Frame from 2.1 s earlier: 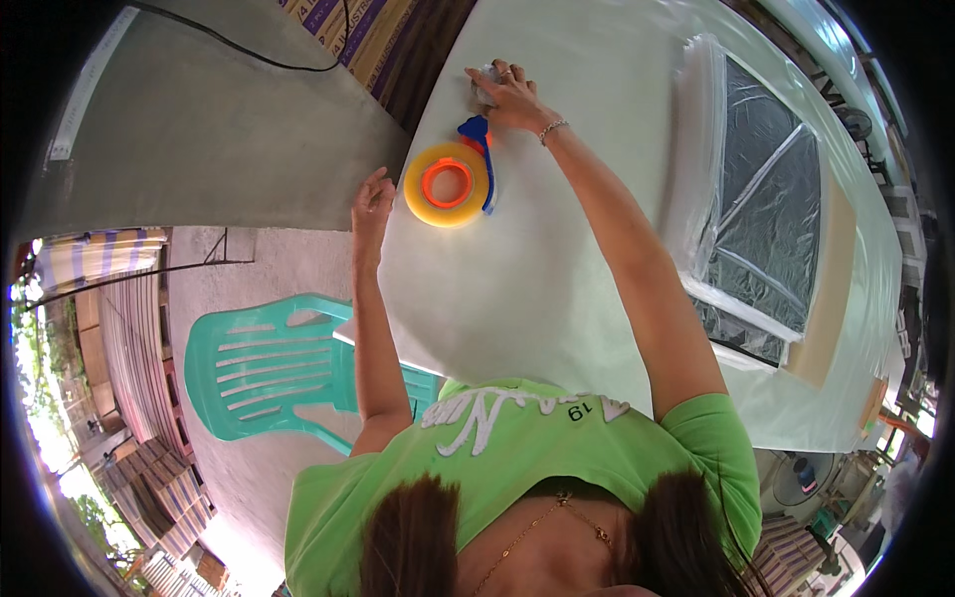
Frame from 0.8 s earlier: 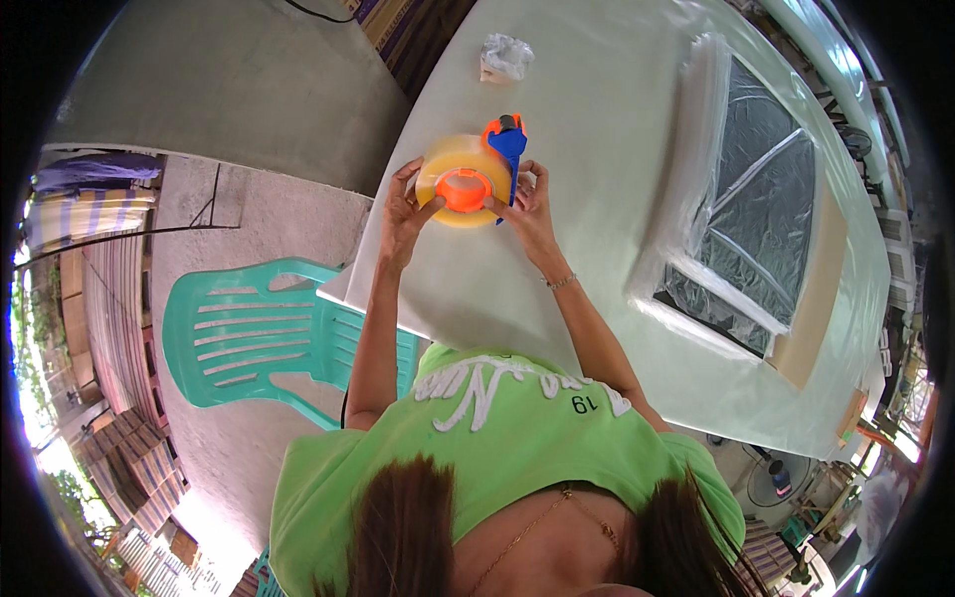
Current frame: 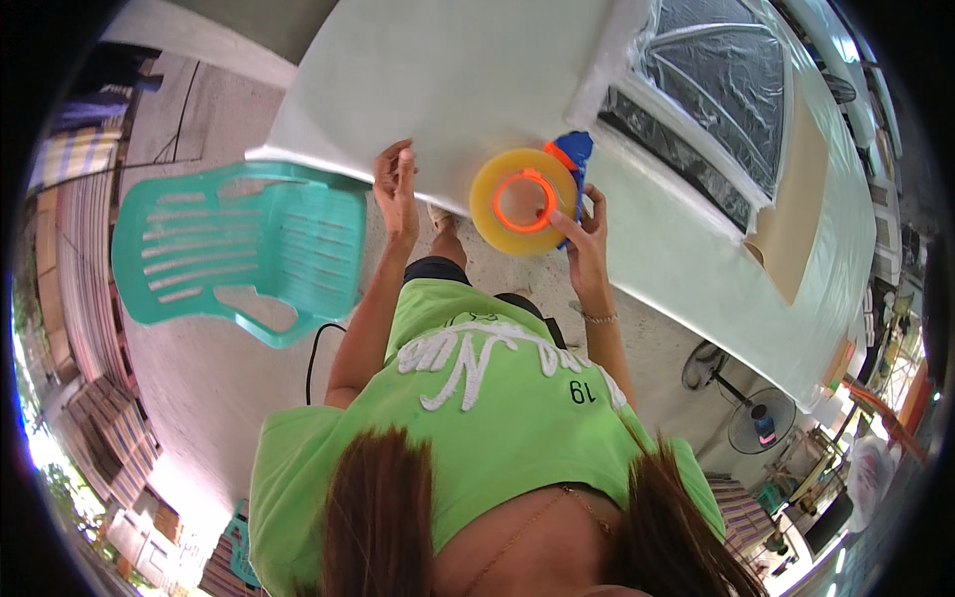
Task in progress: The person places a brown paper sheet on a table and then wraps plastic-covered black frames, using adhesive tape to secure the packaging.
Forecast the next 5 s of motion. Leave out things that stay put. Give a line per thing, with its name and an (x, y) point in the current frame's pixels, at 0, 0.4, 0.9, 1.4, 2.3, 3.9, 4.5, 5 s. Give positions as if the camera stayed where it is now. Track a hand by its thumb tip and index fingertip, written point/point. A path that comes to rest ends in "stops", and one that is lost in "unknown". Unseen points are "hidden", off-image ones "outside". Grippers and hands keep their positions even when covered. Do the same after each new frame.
yellow tape roll in orange and blue dispenser: (527, 199) (571, 355) (560, 256) hidden hidden hidden hidden hidden
left hand: (415, 154)/(408, 141) (475, 223)/(458, 212) (488, 197)/(484, 179) (490, 206)/(492, 189) (494, 209)/(501, 193) (473, 175)/(426, 188) (706, 179)/(719, 167) (769, 170)/(767, 146)
right hand: (555, 215)/(578, 190) (594, 361)/(599, 333) (581, 266)/(584, 255) (566, 208)/(567, 204) (532, 185)/(538, 182) (632, 420)/(634, 415) (728, 380)/(729, 374) (789, 297)/(794, 292)

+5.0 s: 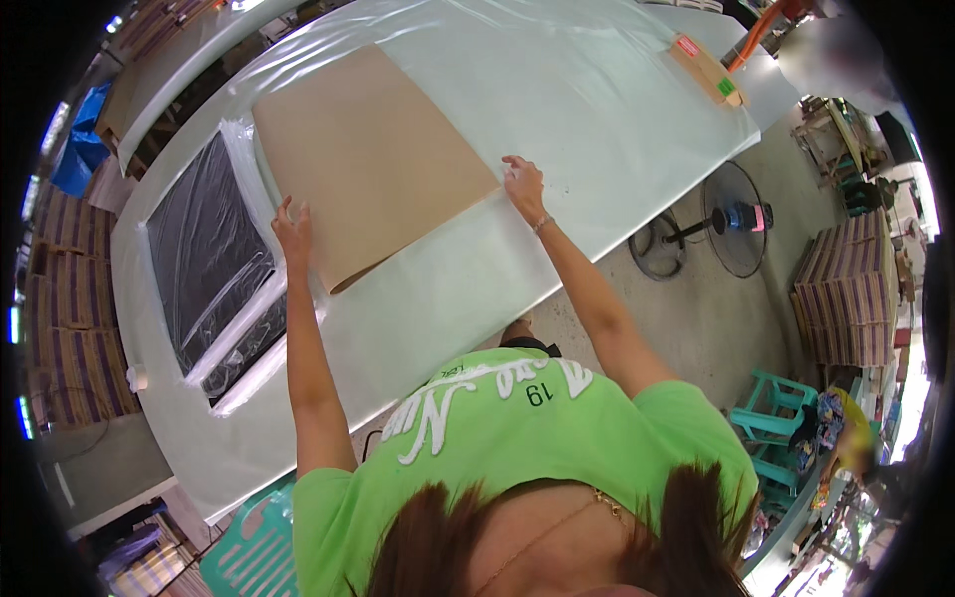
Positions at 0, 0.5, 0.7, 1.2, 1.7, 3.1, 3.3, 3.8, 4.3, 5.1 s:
brown paper sheet: (370, 161) (391, 158) (414, 182) (414, 187) (425, 117) outside outside outside (387, 16) (441, 40)
left hand: (305, 200)/(287, 193) (322, 210)/(302, 220) (342, 237)/(327, 248) (346, 213)/(332, 225) (441, 113)/(385, 108) (343, 198)/(322, 196) (384, 193)/(336, 187) (426, 212)/(380, 201) (445, 226)/(395, 214) (465, 246)/(435, 243)
right hand: (510, 171)/(510, 159) (454, 138)/(463, 127) (478, 151)/(481, 142) (467, 147)/(475, 133) (496, 136)/(489, 138) (564, 70)/(556, 45) (571, 93)/(561, 66) (548, 115)/(541, 95) (550, 128)/(541, 117) (575, 186)/(569, 179)

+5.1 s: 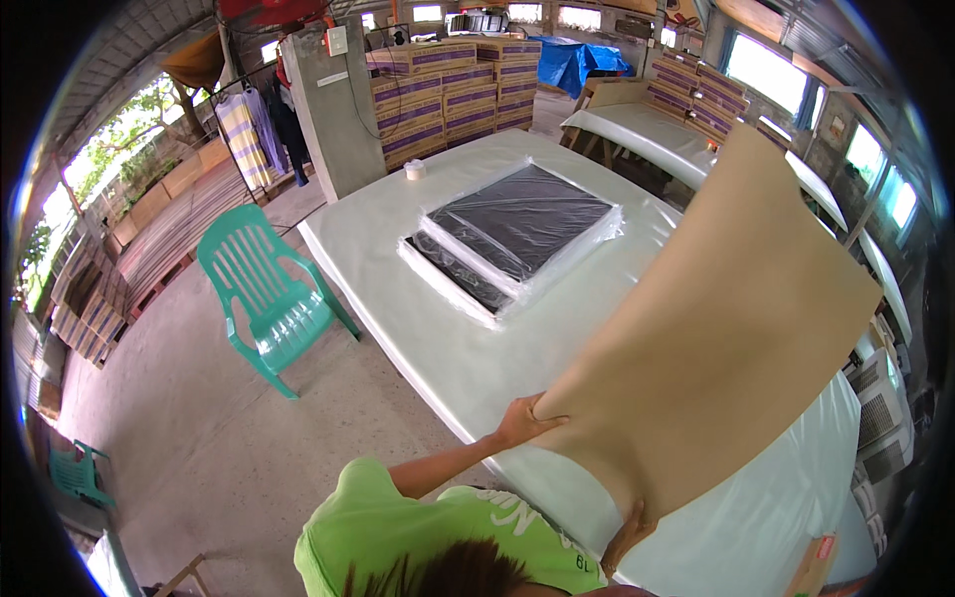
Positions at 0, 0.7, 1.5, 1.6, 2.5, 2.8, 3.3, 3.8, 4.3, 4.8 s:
brown paper sheet: (716, 336) (630, 446) (784, 476) (783, 472) (811, 447) stops
left hand: (566, 421)/(563, 400) (543, 466)/(538, 439) (752, 501)/(748, 479) (760, 495)/(756, 473) (770, 482)/(767, 464) (675, 461)/(682, 448) (533, 475)/(538, 454) (510, 494)/(526, 476) (410, 357)/(414, 350) (406, 241)/(393, 234)
right hand: (644, 501)/(648, 496) (609, 558)/(627, 555) (815, 542)/(823, 537) (823, 547)/(828, 541) (730, 595)/(733, 588) (732, 595)/(735, 587) (719, 577)/(722, 570) (608, 477)/(611, 464) (554, 395)/(562, 382) (509, 318)/(523, 330)

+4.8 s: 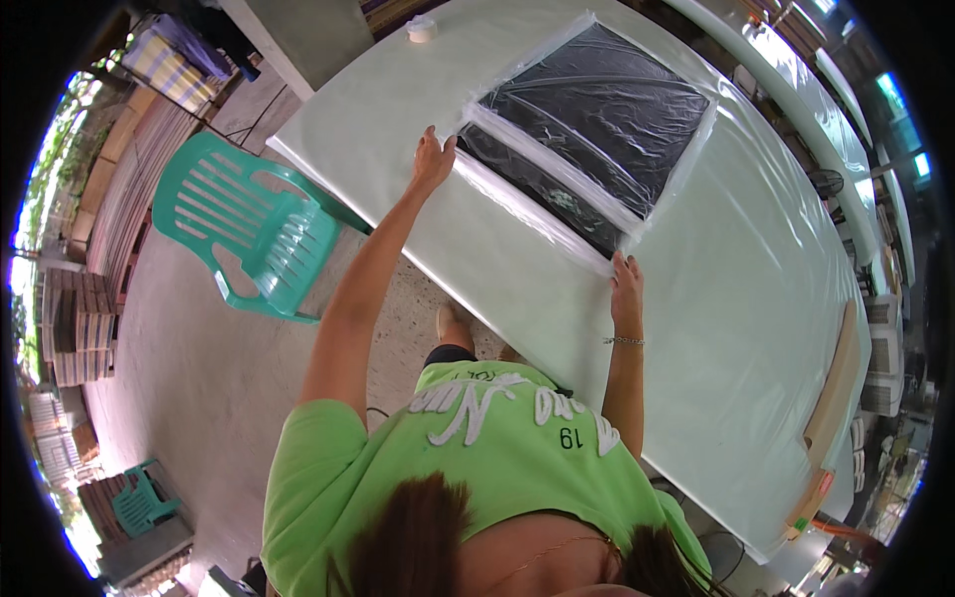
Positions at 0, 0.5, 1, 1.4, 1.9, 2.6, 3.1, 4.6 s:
plastic-wrapped black panel pack: (597, 115) (597, 115) (600, 128) (599, 127) (598, 129) (600, 135) (593, 129) (470, 107)
plastic-wrapped black panel pack: (537, 190) (540, 189) (532, 190) (531, 186) (528, 186) (537, 196) (530, 188) (383, 182)
left hand: (456, 140)/(430, 129) (485, 138)/(466, 135) (481, 125)/(469, 150) (481, 114)/(467, 155) (478, 113)/(467, 153) (480, 125)/(474, 148) (479, 122)/(472, 140) (339, 130)/(345, 136)
right hand: (622, 254)/(626, 256) (615, 244)/(619, 247) (619, 240)/(621, 254) (624, 231)/(621, 238) (615, 233)/(612, 238) (623, 244)/(622, 252) (619, 239)/(615, 244) (444, 223)/(459, 238)

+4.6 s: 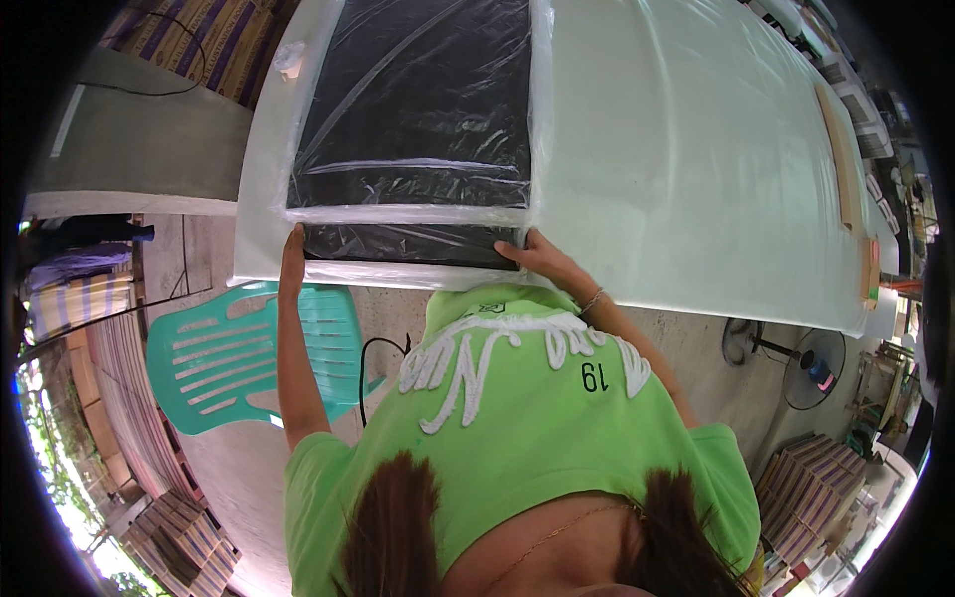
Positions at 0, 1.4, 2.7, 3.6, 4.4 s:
plastic-wrapped black panel pack: (418, 104) (425, 125) (421, 111) (415, 121) (414, 123)
plastic-wrapped black panel pack: (406, 246) (363, 249) stops
left hand: (297, 223)/(302, 222) (306, 175)/(284, 175) (363, 182)/(336, 147) (511, 204)/(517, 160) (511, 201)/(531, 180)
right hand: (501, 244)/(512, 243) (550, 179)/(548, 183) (529, 203)/(539, 187) (546, 186)/(533, 188) (543, 192)/(532, 192)

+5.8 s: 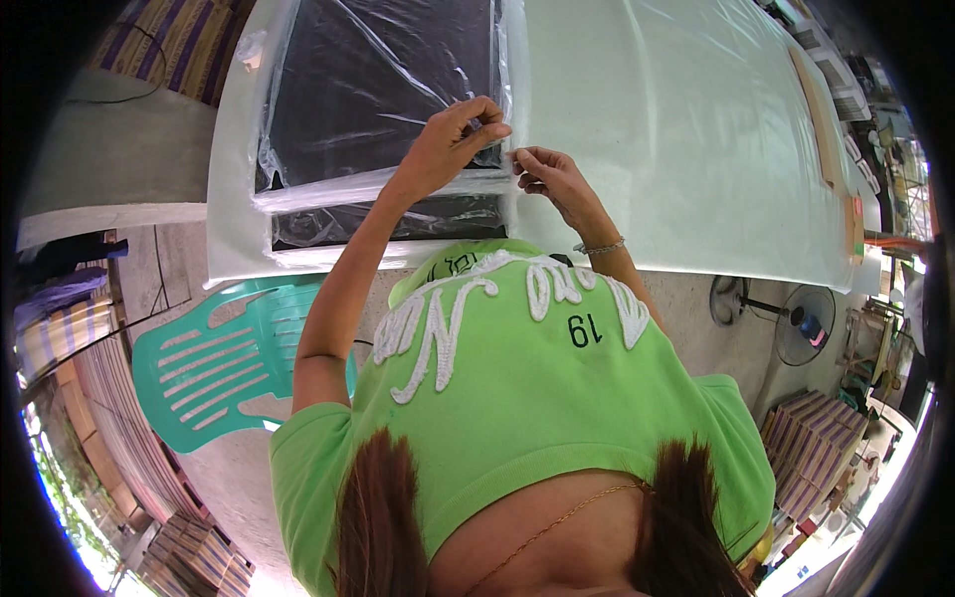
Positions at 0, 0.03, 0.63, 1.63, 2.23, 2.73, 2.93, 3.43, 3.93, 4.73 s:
left hand: (504, 131)/(491, 129) (504, 130)/(491, 128) (510, 129)/(495, 127) (461, 146)/(481, 103) (456, 141)/(477, 107) (456, 140)/(477, 106) (457, 140)/(477, 105) (457, 141)/(476, 105) (458, 140)/(475, 102) (467, 138)/(480, 104)
right hand: (520, 153)/(511, 162) (519, 153)/(509, 161) (529, 162)/(511, 160) (537, 121)/(518, 122) (544, 153)/(528, 143) (539, 155)/(528, 144) (539, 155)/(530, 141) (541, 147)/(528, 140) (544, 103)/(522, 112) (539, 144)/(529, 140)

